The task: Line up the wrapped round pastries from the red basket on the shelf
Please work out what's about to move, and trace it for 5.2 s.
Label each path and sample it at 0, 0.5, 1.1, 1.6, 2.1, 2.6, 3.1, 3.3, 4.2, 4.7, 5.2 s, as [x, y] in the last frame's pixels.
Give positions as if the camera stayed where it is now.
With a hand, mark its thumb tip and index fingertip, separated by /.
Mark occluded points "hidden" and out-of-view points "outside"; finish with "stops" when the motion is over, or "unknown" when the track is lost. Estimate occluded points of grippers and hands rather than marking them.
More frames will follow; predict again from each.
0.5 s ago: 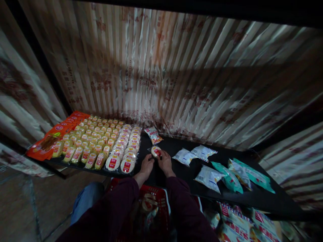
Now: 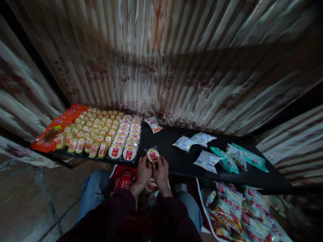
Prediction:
wrapped round white pastry with red label: [153, 155] [151, 162] [150, 166] [143, 168] [147, 166] [153, 164] [151, 161] [152, 156] [149, 132] [145, 126] [152, 125]
small white, red and orange snack bag: [154, 124] [154, 124] [154, 124] [154, 124] [154, 124] [154, 124] [154, 124] [154, 124] [154, 124] [155, 124] [168, 126]
left hand: [148, 164]/[149, 157] [146, 173]/[147, 162] [147, 171]/[149, 166] [143, 170]/[143, 169] [142, 168]/[146, 167] [146, 173]/[149, 167] [146, 168]/[148, 163] [147, 163]/[149, 159] [149, 139]/[150, 134] [149, 134]/[148, 128] [154, 131]/[154, 126]
right hand: [155, 162]/[155, 158] [155, 170]/[161, 162] [150, 173]/[153, 164] [147, 178]/[146, 168] [145, 173]/[148, 164] [157, 168]/[158, 162] [157, 163]/[156, 158] [156, 159]/[157, 155] [151, 136]/[151, 131] [148, 130]/[145, 122] [155, 127]/[159, 121]

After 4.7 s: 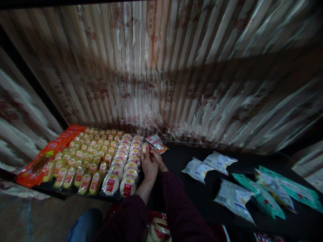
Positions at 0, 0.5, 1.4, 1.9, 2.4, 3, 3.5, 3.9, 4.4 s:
wrapped round white pastry with red label: [145, 148] [153, 147] [153, 144] [150, 142] [149, 142] stops
small white, red and orange snack bag: [157, 144] [172, 146] [182, 151] stops
left hand: [150, 159]/[149, 150] [156, 154]/[156, 147] [152, 150]/[151, 146] [150, 149]/[150, 144] [151, 147]/[152, 143] [151, 149]/[151, 144] [154, 162]/[156, 157] [151, 182]/[155, 176] [147, 225]/[152, 209]
right hand: [149, 152]/[146, 143] [157, 148]/[161, 140] [156, 145]/[157, 141] [153, 143]/[155, 140] [152, 144]/[150, 142] [154, 149]/[153, 142] [154, 160]/[152, 156] [155, 180]/[151, 173] [153, 220]/[147, 202]

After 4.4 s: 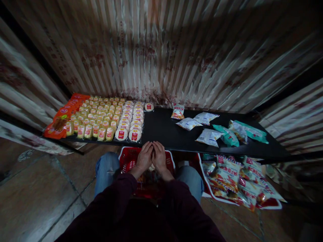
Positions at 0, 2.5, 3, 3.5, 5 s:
left hand: [151, 154]/[154, 147] [140, 170]/[141, 169] [143, 173]/[143, 169] unknown

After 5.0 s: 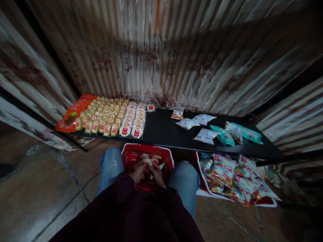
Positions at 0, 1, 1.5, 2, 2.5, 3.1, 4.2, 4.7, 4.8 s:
wrapped round white pastry with red label: [147, 162] [145, 164] [146, 162] [148, 160] [151, 160] [153, 160] [154, 147] [154, 141] [154, 139]
left hand: [147, 164]/[146, 164] [141, 165]/[142, 165] [141, 162]/[144, 162] [144, 159]/[146, 160] [151, 164]/[150, 159] [150, 164]/[148, 157] [149, 152]/[149, 147] [148, 146]/[149, 141] [147, 145]/[149, 140]

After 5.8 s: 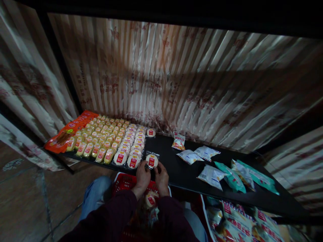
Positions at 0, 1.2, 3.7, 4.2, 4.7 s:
wrapped round white pastry with red label: [152, 161] [153, 151] [153, 138] stops
left hand: [146, 169]/[148, 162] [151, 160]/[153, 153] unknown
right hand: [156, 167]/[157, 162] [156, 157]/[158, 152] [155, 143]/[157, 139] stops

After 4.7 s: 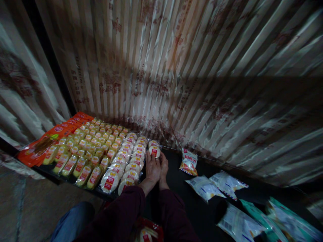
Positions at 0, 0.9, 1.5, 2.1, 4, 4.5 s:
right hand: [157, 159]/[160, 153] [157, 160]/[158, 154] [159, 165]/[160, 158] [155, 193]/[151, 188] unknown

